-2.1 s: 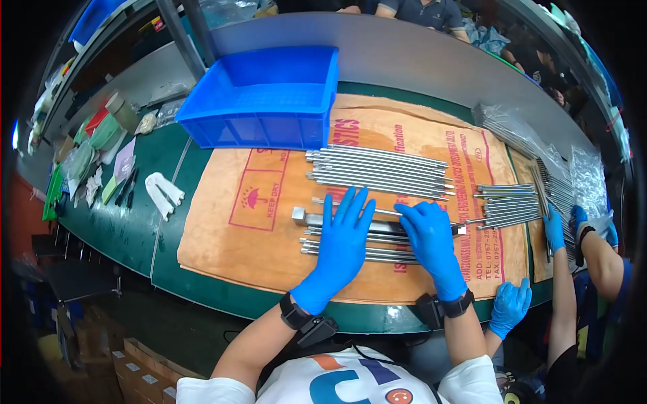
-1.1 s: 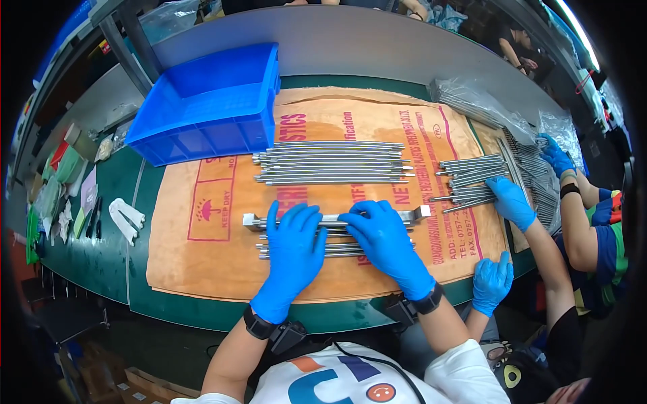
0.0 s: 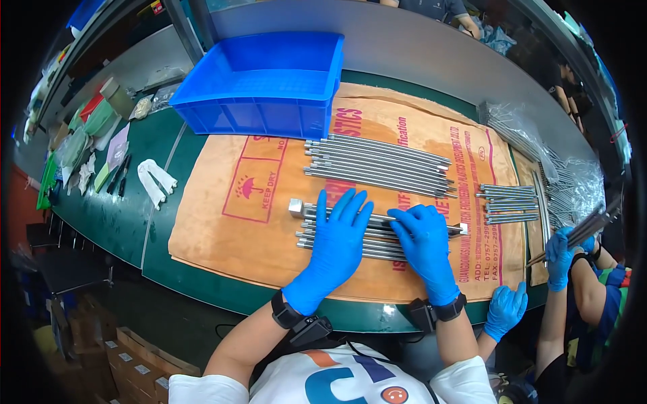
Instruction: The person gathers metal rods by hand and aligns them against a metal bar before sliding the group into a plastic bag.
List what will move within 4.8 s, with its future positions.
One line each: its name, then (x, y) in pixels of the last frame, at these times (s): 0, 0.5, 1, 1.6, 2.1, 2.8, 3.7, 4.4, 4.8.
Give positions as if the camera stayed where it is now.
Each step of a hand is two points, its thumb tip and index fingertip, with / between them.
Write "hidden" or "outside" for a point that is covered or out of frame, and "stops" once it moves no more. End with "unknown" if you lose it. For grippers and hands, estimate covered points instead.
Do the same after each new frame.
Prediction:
thin steel rod: (380, 217) (378, 220) (375, 232) hidden hidden hidden hidden hidden hidden
thin steel rod: hidden (380, 186) (380, 186) (384, 197) (381, 220) hidden hidden hidden hidden
thin steel rod: hidden hidden hidden hidden (383, 194) (384, 194) (380, 220) hidden hidden
left hand: (356, 227)/(367, 205) (347, 229)/(360, 207) (365, 239)/(366, 221) (373, 252)/(363, 237) (356, 230)/(371, 208) (372, 236)/(373, 224) (352, 225)/(362, 206) (368, 234)/(368, 219) (360, 229)/(362, 218)
right hand: (393, 224)/(393, 213) (387, 226)/(385, 215) (387, 239)/(384, 229) (404, 201)/(402, 192) (394, 226)/(396, 217) (393, 208)/(394, 202) (394, 226)/(392, 215) (398, 199)/(399, 190) (399, 206)/(402, 198)

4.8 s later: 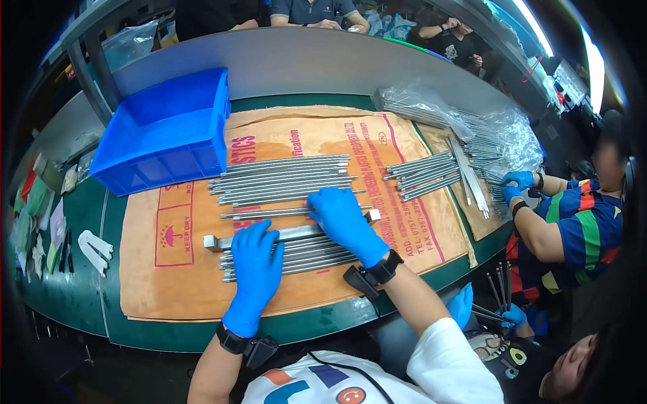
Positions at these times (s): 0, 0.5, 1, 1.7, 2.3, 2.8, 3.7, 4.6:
thin steel rod: (295, 211) (308, 208) (295, 229) (291, 230) hidden hidden hidden hidden
thin steel rod: hidden hidden (293, 201) (293, 201) (295, 203) (298, 205) (289, 234) (290, 233)
left hand: (278, 246)/(276, 235) (276, 243)/(276, 230) (274, 247)/(282, 221) (269, 245)/(272, 224) (282, 249)/(277, 241) (282, 244)/(280, 234) (268, 246)/(275, 229) (270, 248)/(277, 226)
right hand: (310, 213)/(311, 205) (313, 212)/(314, 206) (307, 231)/(304, 221) (295, 234)/(294, 225) (302, 206)/(301, 197) (314, 207)/(316, 203) (301, 236)/(296, 227) (307, 235)/(300, 224)

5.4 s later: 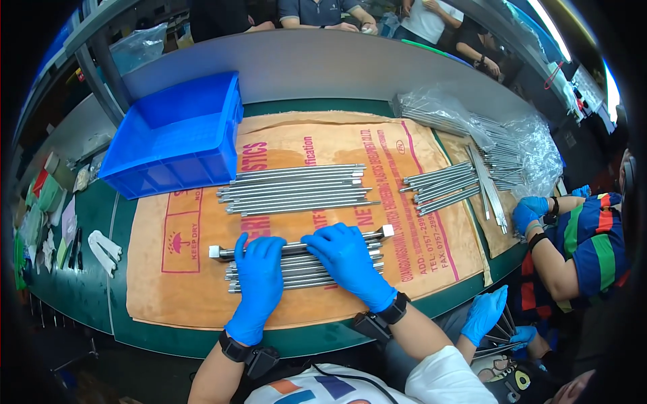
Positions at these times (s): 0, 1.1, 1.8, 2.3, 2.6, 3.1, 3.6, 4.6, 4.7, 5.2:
thin steel rod: (300, 245) (301, 244) (303, 255) (302, 255) (301, 257) (300, 257) (298, 258) (300, 256) (301, 258) (301, 253)
left hand: (275, 252)/(283, 244) (279, 255)/(284, 243) (291, 263)/(290, 253) (294, 264)/(290, 260) (296, 266)/(290, 261) (289, 261)/(284, 259) (286, 261)/(282, 259) (290, 262)/(287, 260) (291, 262)/(288, 261) (300, 256)/(293, 254)
right hand: (310, 250)/(305, 240) (309, 251)/(306, 241) (308, 263)/(311, 258) unknown

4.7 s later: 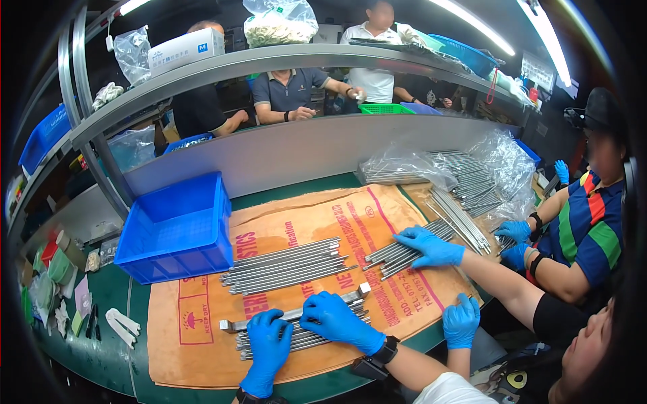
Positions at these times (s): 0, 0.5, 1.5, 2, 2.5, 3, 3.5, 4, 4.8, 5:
thin steel rod: hidden (287, 282) (301, 283) (294, 310) (290, 311) hidden hidden hidden hidden hidden
thin steel rod: hidden hidden hidden hidden (283, 282) (286, 281) (298, 284) (293, 311) (296, 319) hidden
left hand: (290, 327)/(287, 326) (295, 321)/(290, 320) (293, 319)/(289, 305) (282, 323)/(283, 305) (277, 324)/(277, 309) (302, 323)/(291, 313) (290, 316)/(285, 304) (283, 322)/(283, 306) (291, 323)/(285, 313) (299, 323)/(290, 315)
right hand: (304, 326)/(307, 322) (307, 315)/(308, 310) (315, 287)/(311, 281) (307, 308)/(304, 303) (300, 314)/(297, 306) (305, 287)/(304, 281) (315, 283)/(311, 275) (312, 307)/(309, 301) (312, 314)/(308, 308) (309, 304)/(307, 298)

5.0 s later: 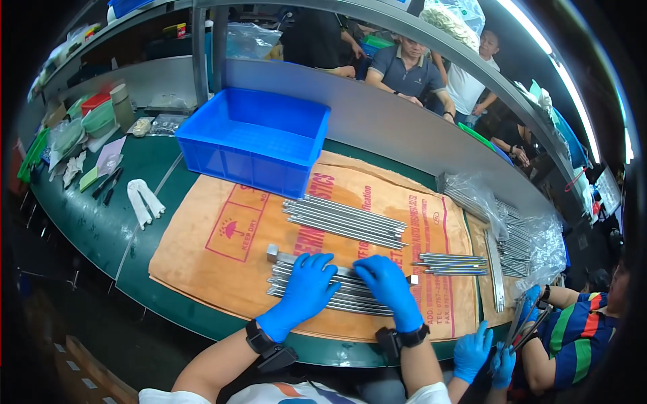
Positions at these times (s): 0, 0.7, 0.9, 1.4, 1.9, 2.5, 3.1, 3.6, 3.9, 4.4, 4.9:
thin steel rod: (346, 234) (353, 249) (348, 267) (349, 269) hidden hidden hidden hidden hidden hidden hidden
thin steel rod: hidden hidden hidden (352, 235) (352, 235) (349, 244) (351, 269) (345, 271) (345, 272) hidden hidden
left hand: (338, 283)/(334, 272) (331, 272)/(336, 258) (327, 272)/(335, 255) (325, 274)/(333, 260) (341, 287)/(339, 274) (340, 289)/(337, 277) (328, 276)/(340, 257) (324, 278)/(336, 264) (325, 277)/(331, 266) (336, 284)/(333, 266) (327, 275)/(329, 254)
right hand: (357, 271)/(357, 263) (370, 259)/(370, 252) (367, 274)/(366, 267) (363, 274)/(363, 267) (360, 263)/(361, 256) (364, 251)/(366, 244) (364, 276)/(366, 268) (354, 277)/(356, 270) (355, 278)/(355, 271) (365, 249)/(366, 240) (369, 251)/(368, 243)

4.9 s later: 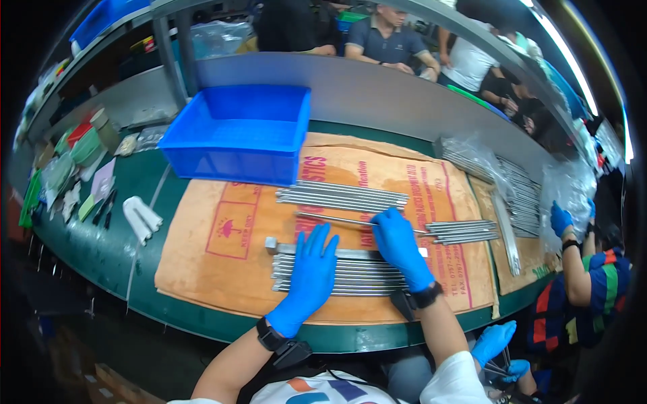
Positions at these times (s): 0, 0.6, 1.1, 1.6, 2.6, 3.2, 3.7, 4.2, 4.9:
thin steel rod: (362, 223) (349, 251) (347, 260) hidden hidden hidden hidden hidden hidden
thin steel rod: hidden hidden (342, 207) (346, 221) (345, 250) hidden hidden hidden hidden
thin steel rod: hidden hidden hidden (349, 213) (345, 215) (352, 215) (344, 247) (346, 252) (346, 259)
left hand: (333, 260)/(332, 237) (324, 260)/(336, 240) (338, 264)/(338, 252) (353, 273)/(342, 263) (324, 261)/(332, 244) (340, 265)/(338, 258) (327, 260)/(333, 240) (323, 259)/(330, 243) (336, 263)/(332, 253)
right hand: (374, 229)/(372, 221) (365, 255)/(363, 247) (358, 263)/(357, 254) (366, 226)/(368, 219) (364, 255)/(364, 251) (364, 223)/(362, 217) (364, 250)/(363, 242) (361, 257)/(359, 246) (356, 266)/(354, 255)

